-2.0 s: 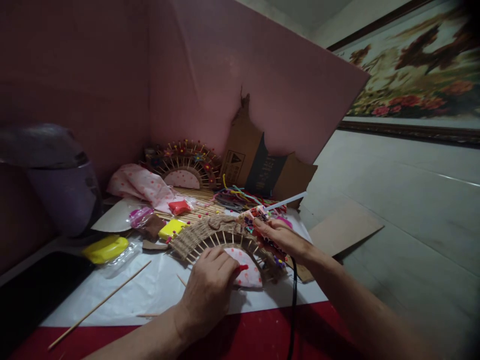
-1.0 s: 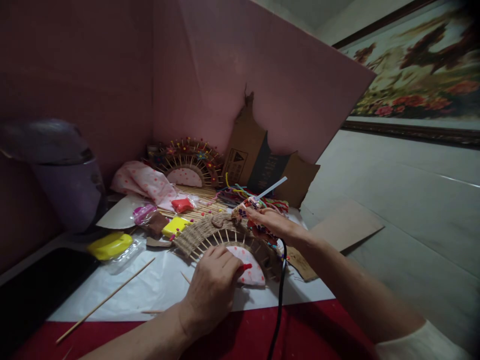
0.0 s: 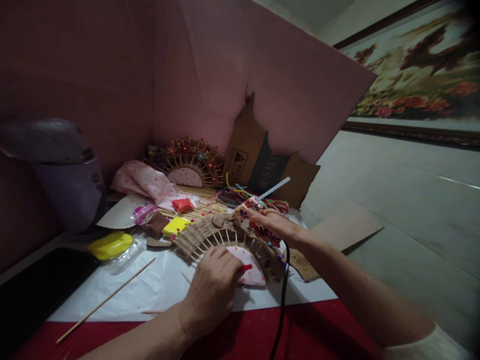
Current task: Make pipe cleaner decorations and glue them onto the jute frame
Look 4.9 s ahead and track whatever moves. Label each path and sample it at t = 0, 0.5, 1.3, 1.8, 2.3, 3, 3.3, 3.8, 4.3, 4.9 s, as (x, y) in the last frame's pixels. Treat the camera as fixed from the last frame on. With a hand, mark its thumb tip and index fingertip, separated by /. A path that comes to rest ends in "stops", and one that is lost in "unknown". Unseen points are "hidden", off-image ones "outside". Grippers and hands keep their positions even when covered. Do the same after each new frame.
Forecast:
floral hot glue gun: (251, 210) (259, 214) (262, 212) (254, 218) (254, 218) (256, 217) (277, 203) (359, 166) (336, 259) (337, 273)
red pipe cleaner star: (246, 267) (246, 267) (247, 267) (247, 268) (247, 267) (247, 267) (247, 267) (245, 265) (242, 258) (224, 220)
left hand: (239, 268)/(242, 276) (239, 269)/(242, 276) (241, 269)/(244, 275) (241, 269)/(243, 276) (239, 269)/(242, 276) (240, 268)/(242, 276) (241, 268)/(242, 277) (241, 266)/(242, 272) (237, 261)/(241, 263) (230, 224)/(227, 225)
right hand: (246, 208)/(258, 233) (251, 216)/(259, 242) (259, 210)/(263, 234) (248, 219)/(258, 245) (248, 216)/(257, 242) (253, 214)/(255, 238) (274, 208)/(266, 223) (356, 171)/(318, 172) (336, 268)/(329, 259) (284, 228)/(278, 228)

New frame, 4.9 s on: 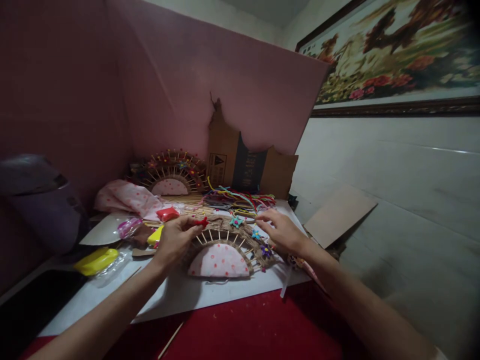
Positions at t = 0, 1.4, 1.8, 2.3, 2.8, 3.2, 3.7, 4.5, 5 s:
red pipe cleaner star: (201, 222) (215, 218) (214, 217) (220, 216) (214, 225) stops
left hand: (206, 225)/(204, 226) (215, 216)/(211, 223) (212, 214)/(212, 221) (202, 207)/(203, 207) (213, 202)/(208, 212) (215, 213)/(210, 213) (213, 223)/(211, 213) stops
right hand: (259, 221)/(256, 222) (223, 211)/(218, 211) (216, 216)/(220, 221) (225, 212)/(225, 214) (218, 221)/(218, 222) (218, 220)/(218, 223) (225, 214)/(224, 218) (249, 226)/(246, 228) (248, 227)/(245, 229)

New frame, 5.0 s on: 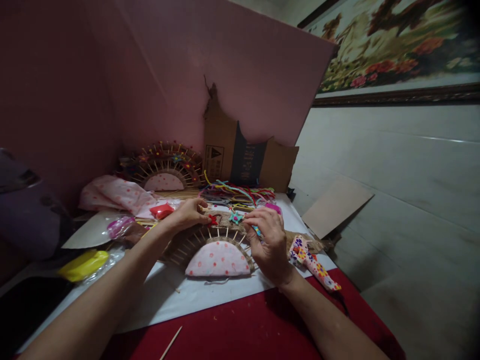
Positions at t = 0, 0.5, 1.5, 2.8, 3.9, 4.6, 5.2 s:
short thin stick: hidden hidden (226, 207) (225, 208) (218, 212) (229, 191) (358, 205)
right hand: (247, 224)/(245, 226) (239, 221)/(235, 221) (232, 202)/(231, 206) (229, 209)/(227, 212) (222, 220)/(221, 219) (237, 198)/(236, 202) (323, 183)/(316, 200)

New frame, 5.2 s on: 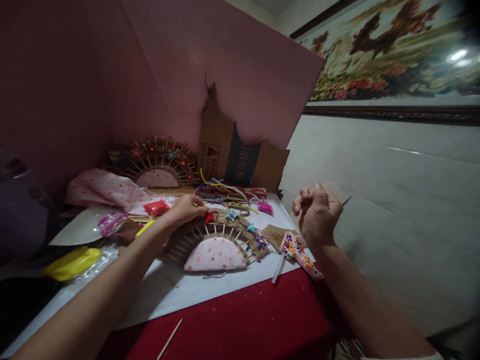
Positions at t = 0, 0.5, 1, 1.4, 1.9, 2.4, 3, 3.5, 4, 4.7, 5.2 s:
left hand: (209, 209)/(205, 210) (207, 204)/(202, 203) (218, 235)/(223, 237) (226, 250)/(218, 261) (233, 260)/(230, 271) (232, 261)/(229, 273) (233, 261)/(229, 273) (233, 261)/(229, 271) (232, 261)/(229, 274) (238, 266)/(229, 277) (225, 259)/(225, 269)
right hand: (316, 183)/(309, 197) (362, 230)/(374, 238) (333, 225)/(329, 211) (281, 225)/(279, 229) (264, 233)/(260, 236) (263, 236)/(256, 238) (264, 236)/(255, 237) (263, 235)/(254, 236) (247, 229)/(238, 226) (253, 215)/(244, 210) (245, 228)/(240, 221)

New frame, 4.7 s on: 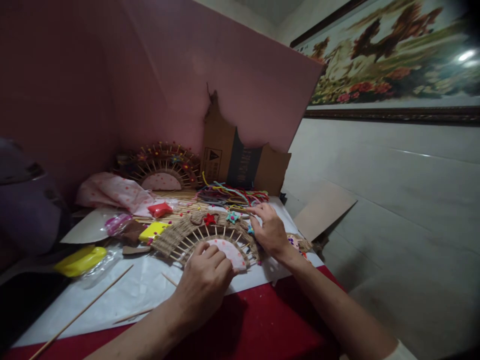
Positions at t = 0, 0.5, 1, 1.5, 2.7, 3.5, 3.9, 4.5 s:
bunch of colorful pipe cleaners: (233, 196) (233, 196) (233, 196) (233, 196) (227, 196) (226, 194) (219, 187) (226, 192)
left hand: (236, 266)/(228, 277) (224, 260)/(223, 270) (215, 241)/(210, 259) (220, 251)/(220, 260) (223, 256)/(223, 268) (222, 256)/(223, 268) (218, 253)/(220, 264) (218, 253)/(220, 265)
right hand: (253, 217)/(243, 212) (243, 229)/(238, 223) (239, 234)/(235, 237) (237, 233)/(233, 232) (241, 206)/(244, 204) (234, 187)/(231, 187) (219, 174)/(219, 175) (226, 172)/(228, 172)

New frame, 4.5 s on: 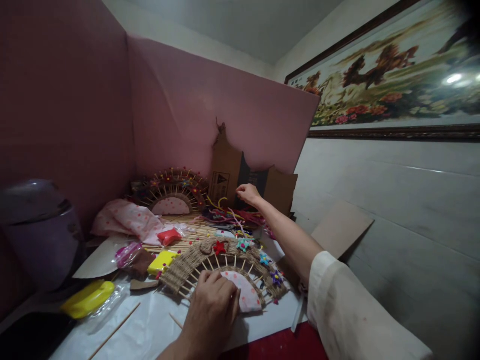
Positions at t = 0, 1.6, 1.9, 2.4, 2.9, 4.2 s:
bunch of colorful pipe cleaners: (233, 217) (233, 217) (233, 217) (233, 217) (236, 218) (239, 198)
right hand: (235, 195)/(237, 194) (253, 214)/(254, 211) (255, 207)/(257, 203) (264, 185)/(264, 186) (248, 219)/(247, 211) (247, 203)/(249, 201)

